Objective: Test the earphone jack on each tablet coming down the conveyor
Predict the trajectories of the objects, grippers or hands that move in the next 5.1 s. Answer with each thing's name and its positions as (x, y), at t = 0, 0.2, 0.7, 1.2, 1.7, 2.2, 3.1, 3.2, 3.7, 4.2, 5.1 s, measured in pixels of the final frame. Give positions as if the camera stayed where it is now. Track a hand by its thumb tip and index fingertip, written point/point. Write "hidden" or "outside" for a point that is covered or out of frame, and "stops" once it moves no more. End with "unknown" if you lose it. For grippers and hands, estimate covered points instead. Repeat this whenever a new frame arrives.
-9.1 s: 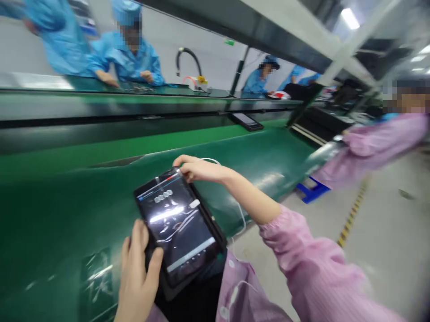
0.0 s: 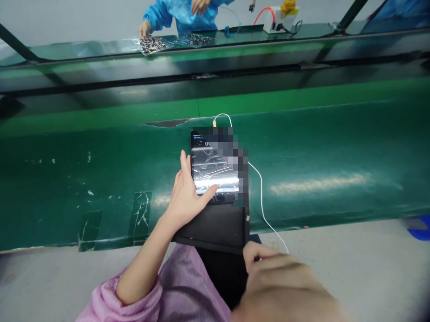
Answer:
black tablet with screen film: (215, 168) (215, 167) (216, 166) (218, 169) (219, 183) (218, 191) (217, 187) (227, 173) (266, 94) (266, 85) (339, 75)
black foam tray: (214, 195) (214, 195) (214, 195) (214, 208) (214, 206) (215, 200) (219, 196) (231, 180) (271, 99) (271, 88) (341, 80)
white wired earphones: hidden (262, 214) (256, 215) (273, 198) (271, 204) (280, 208) (295, 214) (293, 208) (301, 191) (306, 187) (284, 200)
left hand: (216, 185)/(183, 149) (217, 187)/(184, 149) (216, 184)/(185, 148) (226, 249)/(205, 198) (230, 241)/(201, 195) (229, 242)/(201, 192) (214, 213)/(203, 182) (223, 197)/(212, 165) (265, 113)/(259, 92) (271, 105)/(258, 81) (211, 101)/(197, 94)

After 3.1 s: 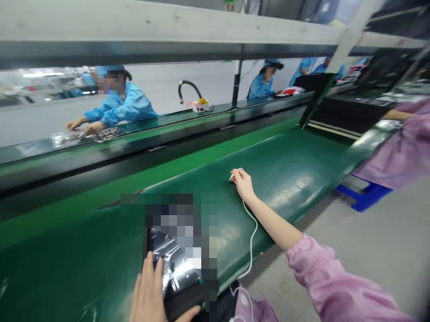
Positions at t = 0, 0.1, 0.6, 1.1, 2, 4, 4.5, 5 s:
black tablet with screen film: (175, 253) (181, 234) (202, 156) (202, 148) (239, 136) stops
black foam tray: (176, 264) (183, 241) (204, 160) (204, 150) (240, 139) stops
white wired earphones: (252, 246) (248, 241) (248, 222) (250, 217) (244, 234) (249, 229) (244, 231) (243, 235)
left hand: (183, 287)/(157, 255) (187, 261)/(165, 232) (204, 168)/(195, 156) (208, 160)/(194, 148) (157, 176)/(147, 171) unknown
right hand: (230, 168)/(230, 174) (237, 168)/(235, 174) (242, 165)/(239, 172) (230, 169)/(229, 175) (240, 166)/(239, 171) (241, 166)/(240, 171) (242, 167)/(242, 171) (244, 168)/(243, 172)

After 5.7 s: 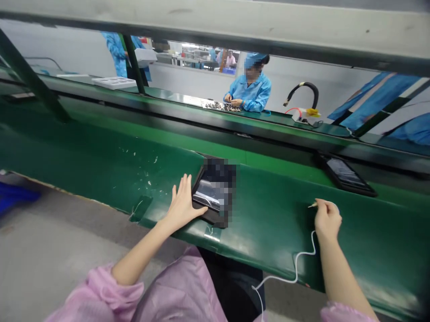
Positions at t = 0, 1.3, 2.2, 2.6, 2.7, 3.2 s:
white wired earphones: (297, 264) (264, 248) (259, 238) (257, 234) (258, 232) (265, 239)
black tablet with screen film: (214, 188) (225, 218) (226, 215) (227, 214) (224, 217) (226, 212)
black foam tray: (214, 194) (223, 231) (224, 228) (225, 227) (221, 229) (223, 223)
left hand: (203, 207)/(191, 177) (209, 244)/(211, 208) unknown
right hand: (316, 201)/(310, 202) (237, 173)/(238, 176) (171, 156)/(163, 165) (234, 178)/(232, 182) (243, 183)/(242, 183) outside

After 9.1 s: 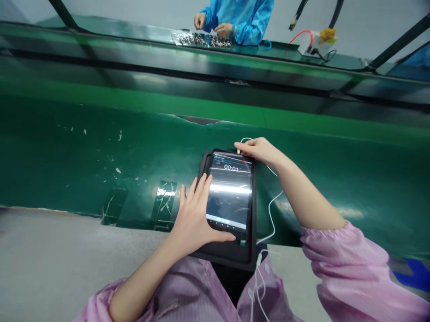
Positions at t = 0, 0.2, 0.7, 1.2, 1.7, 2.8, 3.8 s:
right hand: (231, 144)/(240, 154) (228, 146)/(240, 153) (254, 132)/(255, 131) (239, 142)/(239, 141) (236, 142)/(236, 143) (234, 144)/(236, 146) (237, 148)/(239, 149)

